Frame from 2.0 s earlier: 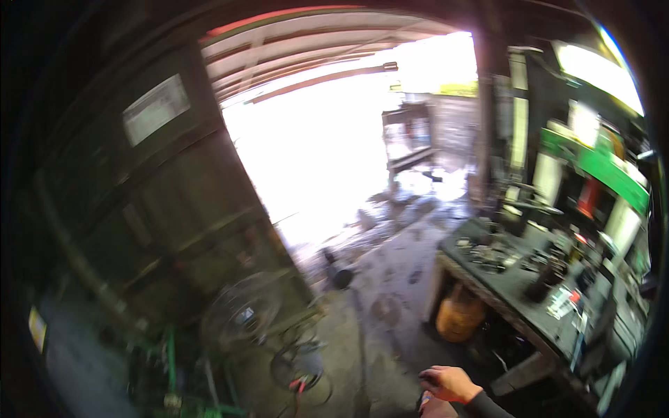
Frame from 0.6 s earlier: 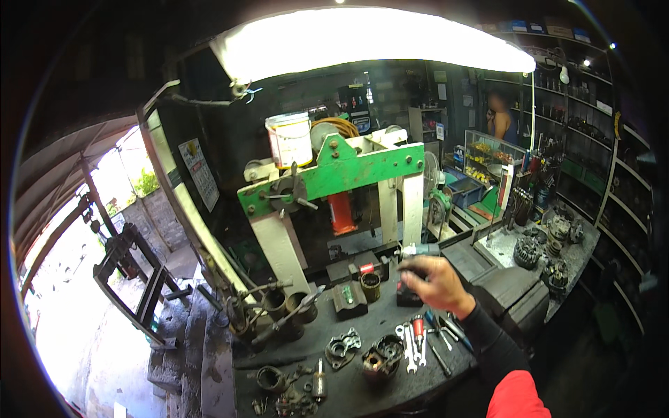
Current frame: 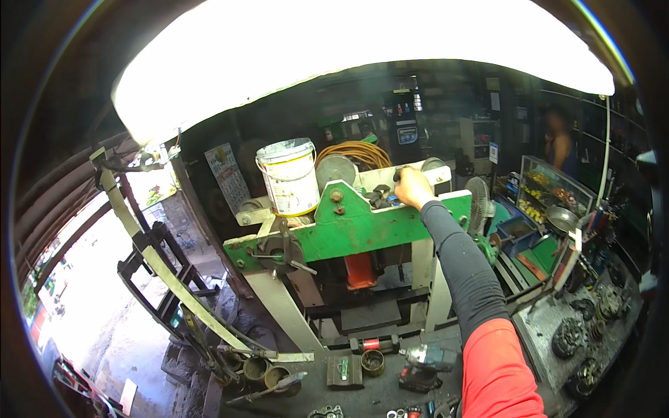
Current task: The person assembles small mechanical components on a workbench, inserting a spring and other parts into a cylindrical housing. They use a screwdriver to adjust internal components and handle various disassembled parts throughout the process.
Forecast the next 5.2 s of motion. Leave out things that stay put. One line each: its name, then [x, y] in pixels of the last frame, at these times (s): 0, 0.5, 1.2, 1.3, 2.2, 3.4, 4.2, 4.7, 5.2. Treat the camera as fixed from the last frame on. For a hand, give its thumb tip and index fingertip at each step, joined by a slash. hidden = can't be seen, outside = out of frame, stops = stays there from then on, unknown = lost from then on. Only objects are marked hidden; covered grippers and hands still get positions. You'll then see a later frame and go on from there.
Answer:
dark strip of sandpaper: hidden hidden [395, 153] [406, 151] outside outside outside outside outside
right hand: [399, 183]/[399, 179] [383, 190]/[381, 185] [406, 125]/[403, 120] [419, 116]/[417, 111] outside outside outside outside outside

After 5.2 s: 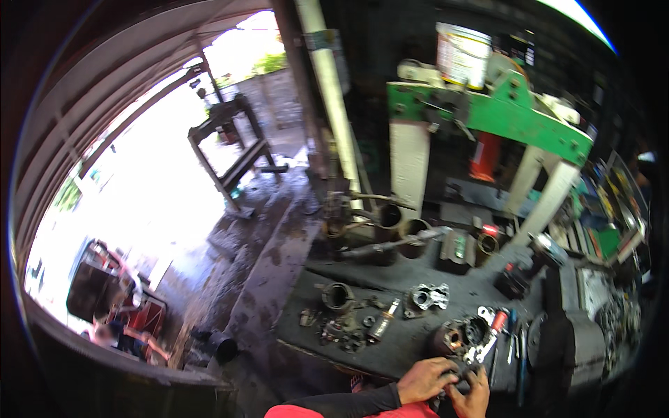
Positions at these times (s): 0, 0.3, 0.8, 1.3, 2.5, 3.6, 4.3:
dark strip of sandpaper: [461, 378] [462, 372] [466, 376] [470, 375] [464, 386] [447, 389] [461, 348]
left hand: [455, 378]/[456, 368] [453, 375]/[460, 362] [458, 379]/[458, 372] [468, 385]/[468, 372] [464, 381]/[459, 378] [452, 380]/[451, 383] [456, 364]/[455, 326]
right hand: [452, 384]/[462, 374] [460, 375]/[458, 371] [471, 374]/[469, 371] [474, 376]/[471, 371] [469, 386]/[468, 376] [457, 382]/[454, 378] [464, 356]/[467, 352]

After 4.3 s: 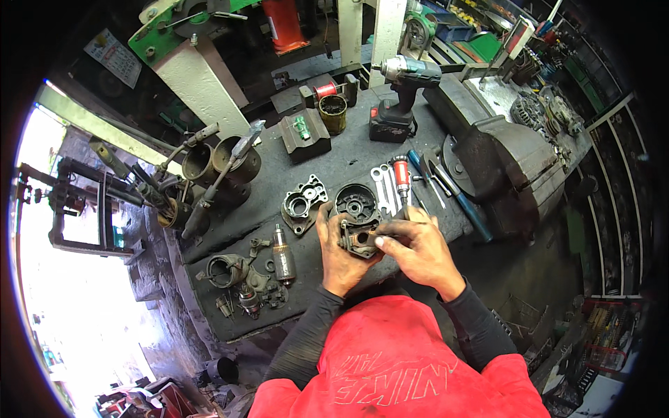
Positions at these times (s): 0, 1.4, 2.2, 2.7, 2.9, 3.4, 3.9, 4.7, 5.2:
left hand: [384, 251]/[350, 215] [385, 246]/[357, 227] stops
right hand: [382, 245]/[384, 235] [369, 247]/[375, 235] [371, 249]/[373, 235] [373, 249]/[375, 234] [373, 247]/[375, 232] [374, 248]/[374, 234] [373, 251]/[372, 238] [374, 246]/[376, 233] [372, 242]/[377, 230]

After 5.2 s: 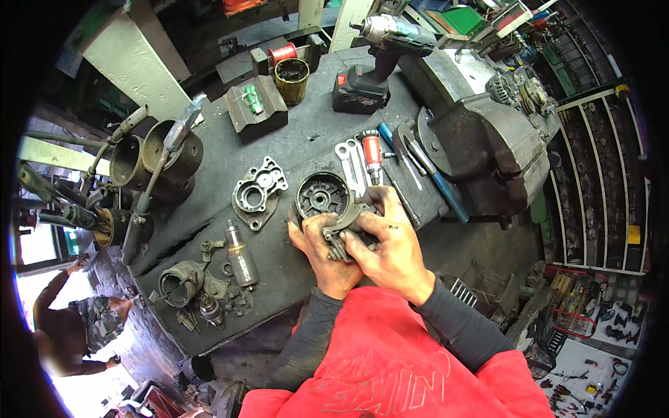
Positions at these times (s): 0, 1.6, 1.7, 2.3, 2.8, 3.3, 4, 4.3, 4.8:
dark strip of sandpaper: [353, 236] [370, 246] [358, 242] [352, 239] [353, 241] [352, 238] [354, 237] [356, 238] [355, 243]
left hand: [370, 239]/[333, 220] [362, 254]/[330, 222] [363, 252]/[332, 221] [366, 242]/[335, 219] [365, 243]/[337, 218] [361, 238]/[336, 215] [363, 241]/[339, 214] [369, 244]/[338, 213] [362, 241]/[338, 215]
right hand: [351, 243]/[356, 228] [376, 250]/[374, 235] [363, 250]/[361, 230] [355, 246]/[354, 229] [356, 250]/[354, 238] [356, 245]/[353, 233] [357, 246]/[354, 233] stops

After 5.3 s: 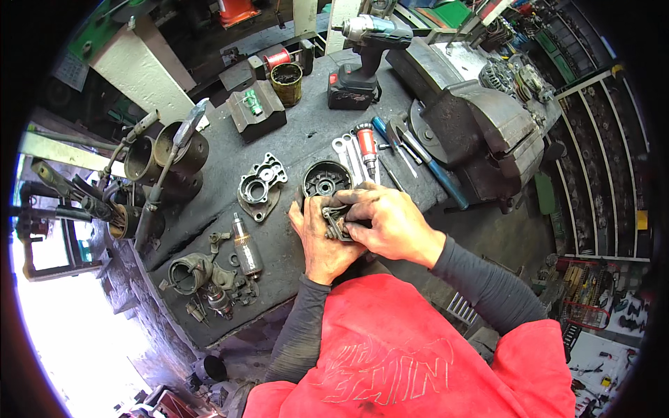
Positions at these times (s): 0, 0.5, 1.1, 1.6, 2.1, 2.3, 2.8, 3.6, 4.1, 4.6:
dark strip of sandpaper: [347, 223] [349, 222] [348, 220] [348, 216] [357, 209] [348, 219] [344, 214] [347, 210] [351, 220] [347, 207]

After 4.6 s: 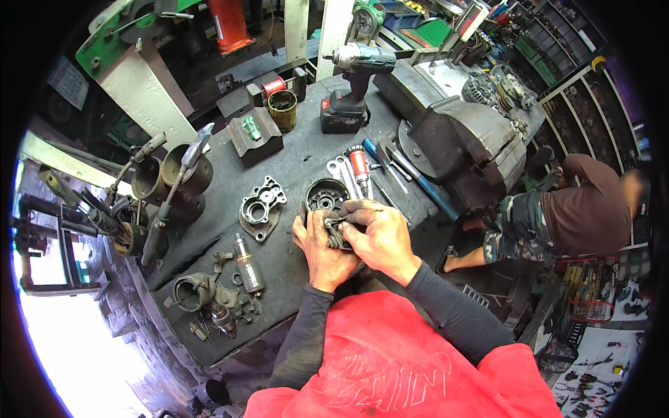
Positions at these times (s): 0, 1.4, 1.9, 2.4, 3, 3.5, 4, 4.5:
dark strip of sandpaper: [344, 223] [426, 246] [418, 237] [407, 242] [403, 241] [372, 232] [377, 238] [402, 225]
cylindrical starter motor housing: [330, 210] [331, 204] [319, 213] [318, 213] [316, 218] [307, 228] [309, 229] [321, 230]
left hand: [351, 235]/[332, 214] [324, 220]/[323, 181] [339, 222]/[295, 201] [335, 226]/[283, 210] [320, 236]/[291, 203] [293, 235]/[287, 218] [304, 233]/[296, 209] [273, 252]/[256, 223]
right hand: [346, 232]/[347, 226] [430, 225]/[426, 226] [424, 215]/[417, 213] [403, 218]/[392, 216] [405, 212]/[391, 213] [358, 204]/[351, 205] [366, 212]/[358, 211] [390, 216]/[385, 207]

